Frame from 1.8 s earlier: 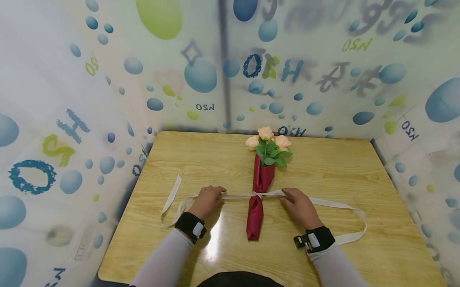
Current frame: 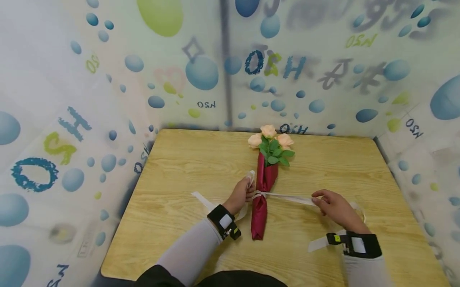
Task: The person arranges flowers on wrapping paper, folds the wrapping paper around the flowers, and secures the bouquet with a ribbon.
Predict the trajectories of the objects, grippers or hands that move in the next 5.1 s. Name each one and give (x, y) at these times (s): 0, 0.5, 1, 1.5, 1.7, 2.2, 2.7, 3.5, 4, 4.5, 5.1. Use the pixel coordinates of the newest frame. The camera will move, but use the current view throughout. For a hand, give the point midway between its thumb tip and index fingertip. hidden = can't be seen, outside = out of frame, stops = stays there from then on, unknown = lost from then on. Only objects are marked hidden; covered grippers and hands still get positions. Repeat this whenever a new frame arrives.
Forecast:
white ribbon: (262, 194) (264, 193) (268, 187) (259, 181) (259, 180) (261, 178) (265, 179) (262, 189) (257, 190) stops
left hand: (257, 185) (265, 184) (271, 193) (265, 192) (264, 190) (267, 185) (271, 184) (258, 163) (288, 238) (295, 249) (268, 218)
right hand: (316, 197) (357, 163) (267, 139) (242, 154) (250, 155) (267, 177) (273, 187) (273, 190) (273, 181) stops

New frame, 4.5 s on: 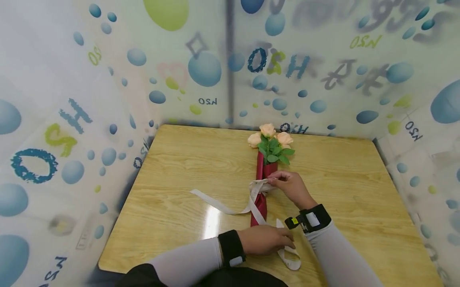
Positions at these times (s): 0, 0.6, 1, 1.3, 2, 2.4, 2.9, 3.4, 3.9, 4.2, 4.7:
white ribbon: (257, 191) (259, 190) (263, 186) stops
left hand: (294, 247) (267, 216) (271, 199) (272, 193) (269, 191) (265, 191) (270, 183) (267, 191) (267, 187) (270, 186) (252, 173)
right hand: (273, 179) (273, 180) (273, 181) (273, 182) (272, 185) (275, 181) (273, 183) (273, 186) (272, 187) (273, 187) (283, 186)

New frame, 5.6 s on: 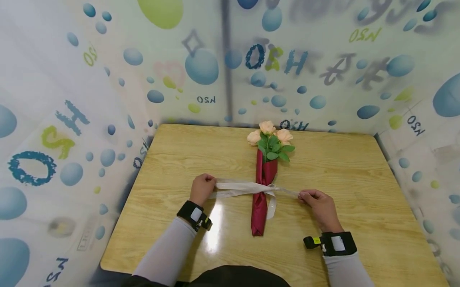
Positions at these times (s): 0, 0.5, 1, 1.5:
left hand: (222, 179) (214, 179) (209, 179) (206, 180)
right hand: (306, 192) (312, 194) (315, 196) (317, 199)

